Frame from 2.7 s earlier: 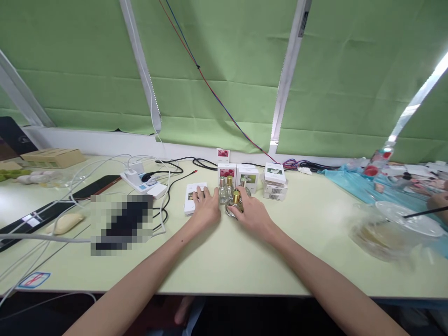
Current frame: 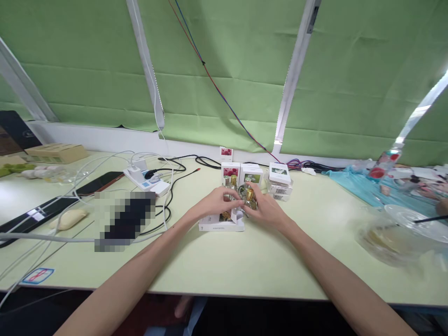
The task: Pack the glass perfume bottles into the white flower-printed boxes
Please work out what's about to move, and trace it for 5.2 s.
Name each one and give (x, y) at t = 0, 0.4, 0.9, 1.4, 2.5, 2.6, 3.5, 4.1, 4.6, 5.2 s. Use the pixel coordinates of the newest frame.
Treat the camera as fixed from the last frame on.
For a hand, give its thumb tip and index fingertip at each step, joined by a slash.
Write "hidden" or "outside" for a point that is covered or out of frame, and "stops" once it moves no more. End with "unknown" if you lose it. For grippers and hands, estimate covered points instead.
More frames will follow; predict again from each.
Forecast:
white flower-printed box: (221, 219) (221, 220) (216, 219) (217, 219) (231, 216) stops
left hand: (246, 203)/(241, 207) (245, 213)/(241, 207) (230, 233)/(235, 210) (235, 228)/(233, 211) (250, 216)/(242, 200) (251, 216)/(243, 200) (252, 215)/(243, 196) stops
right hand: (244, 204)/(246, 184) (246, 204)/(246, 184) (246, 205)/(245, 185) (244, 204)/(244, 185) (252, 193)/(256, 183) (252, 192)/(256, 184) (251, 191)/(258, 188) (250, 192)/(257, 191) (254, 190)/(257, 192) (257, 189)/(259, 194)

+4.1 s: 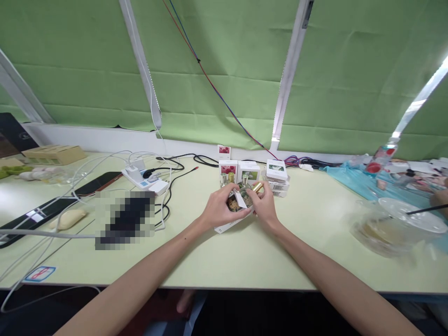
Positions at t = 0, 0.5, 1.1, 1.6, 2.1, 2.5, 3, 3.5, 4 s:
right hand: (247, 189)/(253, 187) (251, 187)/(254, 189) (253, 186)/(255, 191) (255, 185)/(253, 192) (254, 185)/(252, 194) (257, 185)/(254, 194) (257, 185)/(253, 194) (254, 186)/(251, 196) (252, 190)/(248, 196)

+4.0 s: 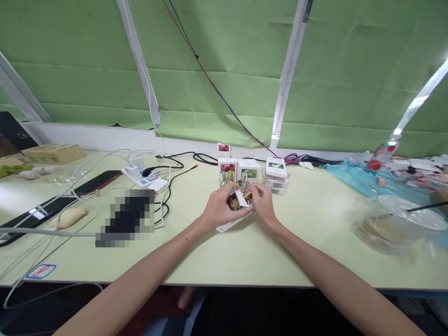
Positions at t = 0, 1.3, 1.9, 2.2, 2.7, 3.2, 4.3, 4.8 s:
white flower-printed box: (231, 212) (231, 212) (231, 211) (231, 212) (232, 211) (231, 212) (238, 206) (238, 206)
left hand: (249, 208)/(239, 193) (249, 208)/(239, 193) (249, 208)/(239, 194) (249, 208)/(239, 193) (249, 208)/(239, 193) (249, 208)/(239, 193) (244, 203)/(230, 187) (243, 198)/(232, 182)
right hand: (251, 188)/(247, 194) (247, 192)/(247, 200) (246, 193)/(247, 201) (246, 194)/(248, 201) (245, 195)/(248, 203) (243, 193)/(247, 202) (259, 181)/(253, 186) (255, 181)/(252, 185)

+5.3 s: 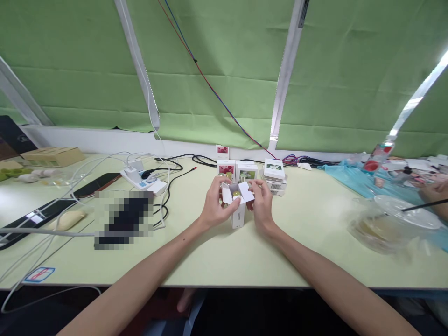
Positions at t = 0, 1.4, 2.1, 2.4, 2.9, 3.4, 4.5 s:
right hand: (252, 182)/(250, 185) (245, 185)/(244, 187) (240, 189)/(245, 184) (239, 189)/(245, 184) (239, 191)/(241, 183) stops

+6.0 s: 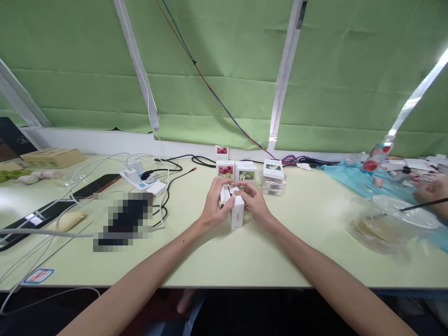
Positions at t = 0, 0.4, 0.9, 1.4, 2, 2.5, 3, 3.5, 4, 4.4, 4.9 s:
left hand: (236, 196)/(235, 185) (234, 196)/(234, 186) (233, 196)/(232, 181) (238, 197)/(231, 177) (239, 198)/(237, 180) (238, 198)/(238, 178) (237, 196)/(231, 178) (236, 198)/(230, 181) (237, 198)/(231, 181) (237, 197)/(233, 182) (238, 198)/(237, 183)

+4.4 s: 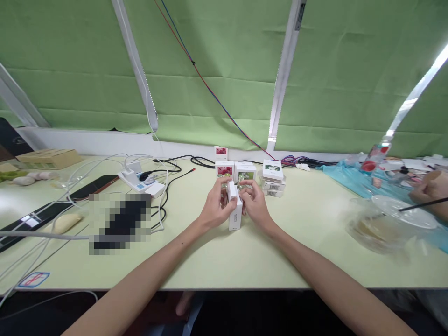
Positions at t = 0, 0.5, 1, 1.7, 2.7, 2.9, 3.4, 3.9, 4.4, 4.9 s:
left hand: (237, 198)/(232, 183) (238, 199)/(236, 184) (237, 201)/(239, 188) stops

